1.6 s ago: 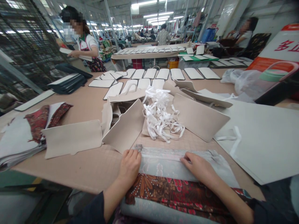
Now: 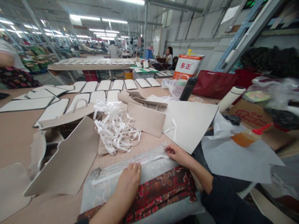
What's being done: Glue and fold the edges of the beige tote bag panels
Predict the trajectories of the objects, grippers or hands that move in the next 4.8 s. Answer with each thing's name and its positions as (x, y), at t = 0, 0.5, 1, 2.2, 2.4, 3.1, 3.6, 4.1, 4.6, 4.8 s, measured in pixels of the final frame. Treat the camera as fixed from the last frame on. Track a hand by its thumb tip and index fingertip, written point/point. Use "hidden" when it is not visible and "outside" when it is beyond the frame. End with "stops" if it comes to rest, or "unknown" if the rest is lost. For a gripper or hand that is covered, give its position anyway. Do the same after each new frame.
red floral fabric panel with grey backing: (143, 189) (143, 189) (144, 189) (148, 186) (150, 185) stops
white tape strip: (131, 169) (129, 169) (125, 171) (130, 169) stops
left hand: (133, 174)/(140, 165) (134, 175)/(141, 166) (136, 175)/(143, 166) (149, 171)/(151, 169) (149, 171)/(152, 166) (156, 167)/(159, 159) (155, 167)/(158, 161) (156, 167)/(156, 165) (158, 167)/(158, 167) (158, 167)/(158, 166)
right hand: (169, 155)/(165, 152) (172, 150)/(166, 144) (169, 152)/(164, 152) (168, 151)/(166, 150) (170, 151)/(168, 147) (171, 151)/(167, 147) (167, 157)/(161, 154) (166, 157)/(163, 151) (166, 155)/(161, 150) (162, 158)/(156, 153)

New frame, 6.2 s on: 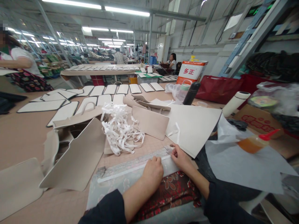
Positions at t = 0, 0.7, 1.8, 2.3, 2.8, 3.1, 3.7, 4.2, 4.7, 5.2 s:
red floral fabric panel with grey backing: (156, 182) (154, 183) (144, 190) (149, 184) (154, 179) (157, 179) (158, 181) (159, 181) (157, 182) (156, 181)
white tape strip: (135, 168) (134, 168) (139, 170) (142, 163) (135, 165) (137, 166) (136, 167) (136, 166) stops
left hand: (161, 169)/(161, 169) (163, 164)/(165, 162) (98, 198)/(106, 187) (110, 176)/(117, 174) (166, 157)/(165, 156) (171, 155)/(170, 156) (171, 158)/(172, 157) (171, 159)/(172, 155) (170, 158)/(171, 155) (167, 156)/(167, 158)
right hand: (173, 154)/(171, 146) (174, 154)/(170, 147) (172, 164)/(168, 159) (175, 156)/(170, 151) (178, 155)/(171, 150) (177, 153)/(174, 142) (176, 152)/(171, 143) (174, 150)/(168, 141) (172, 150)/(168, 142) (176, 154)/(169, 148)

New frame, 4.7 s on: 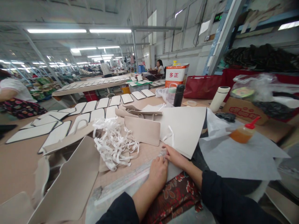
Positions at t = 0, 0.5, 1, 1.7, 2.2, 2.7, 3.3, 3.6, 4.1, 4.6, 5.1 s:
red floral fabric panel with grey backing: (156, 195) (154, 194) (154, 195) (148, 200) (137, 212) (141, 205) (141, 205) stops
left hand: (165, 166)/(167, 162) (162, 164)/(163, 166) (157, 175)/(157, 172) (106, 207)/(114, 201) (93, 219)/(100, 211) (88, 222)/(93, 218) outside/(96, 216) outside/(94, 222) (89, 218)/(91, 215) (87, 215)/(86, 209) (93, 211)/(92, 213)
right hand: (167, 156)/(162, 148) (171, 160)/(164, 155) (174, 167)/(164, 161) (175, 168)/(164, 163) (141, 186)/(134, 185) (103, 217)/(94, 213) (103, 217)/(94, 214) (104, 215)/(94, 211) (105, 210)/(97, 208) (103, 217)/(90, 212) (106, 205)/(98, 198)

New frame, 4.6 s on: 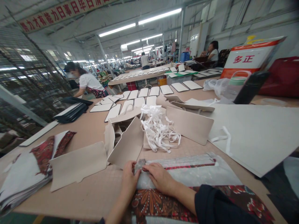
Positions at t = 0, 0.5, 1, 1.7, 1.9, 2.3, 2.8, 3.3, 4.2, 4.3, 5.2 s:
white tape strip: hidden hidden hidden hidden hidden hidden hidden hidden (162, 144) (163, 144) (199, 136)
left hand: (139, 169)/(138, 165) (142, 168)/(141, 170) (140, 167)/(141, 169) (139, 168)/(140, 169) (137, 169)/(139, 168) (135, 169)/(139, 168) (138, 171)/(143, 168) (151, 175)/(154, 174) (158, 149)/(162, 143) (158, 147)/(164, 138) (159, 149)/(163, 138)
right hand: (151, 176)/(143, 168) (153, 170)/(147, 162) (153, 171)/(146, 163) (149, 176)/(140, 167) (145, 177)/(137, 169) (150, 174)/(141, 164) (154, 172)/(146, 167) (167, 173)/(154, 164) (166, 150)/(163, 146) (165, 150)/(162, 146) (198, 134)/(203, 131)

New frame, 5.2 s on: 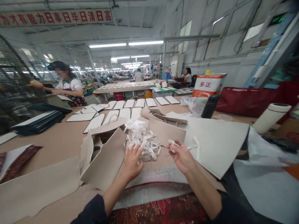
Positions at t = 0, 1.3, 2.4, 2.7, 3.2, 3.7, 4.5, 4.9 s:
red floral fabric panel with grey backing: (161, 190) (167, 203) (160, 204) (160, 204) (160, 204) (160, 204) (160, 199) (163, 194)
white tape strip: (173, 146) (177, 144) (146, 178) (150, 177) (154, 180) (156, 179) (156, 176) (158, 174)
left hand: (141, 161)/(144, 149) (147, 181)/(147, 181) (148, 186)/(147, 185) (142, 186)/(142, 192) (120, 188)/(119, 191) (120, 186)/(120, 189) (124, 187)/(126, 189) (130, 187)/(138, 180)
right hand: (172, 144)/(177, 142) (180, 145)/(174, 140) (148, 171)/(151, 169) (160, 161)/(164, 157) (182, 168)/(183, 164) (185, 171)/(184, 165) (185, 170)/(181, 163) (186, 169)/(180, 162)

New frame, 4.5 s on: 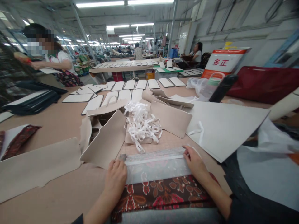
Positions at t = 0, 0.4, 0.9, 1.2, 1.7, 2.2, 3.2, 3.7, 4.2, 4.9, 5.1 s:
red floral fabric panel with grey backing: (159, 180) (162, 176) (172, 175) (176, 174) (176, 176) (160, 176) (174, 171) (176, 173) stops
left hand: (122, 169)/(125, 170) (128, 169)/(136, 161) (172, 164)/(173, 163) (173, 163)/(175, 160) (173, 164)/(175, 160) (126, 173)/(134, 164) (187, 152)/(185, 151) (190, 153)/(189, 152) (191, 153)/(191, 153) (190, 155)/(191, 152) (190, 156)/(191, 152)
right hand: (185, 154)/(182, 147) (186, 153)/(180, 146) (191, 153)/(187, 144) (194, 152)/(189, 142) (189, 156)/(181, 149) (195, 161)/(185, 154) (199, 153)/(193, 144) (201, 153)/(197, 143) (195, 150)/(192, 139) (195, 148)/(190, 138) (195, 148)/(189, 137)

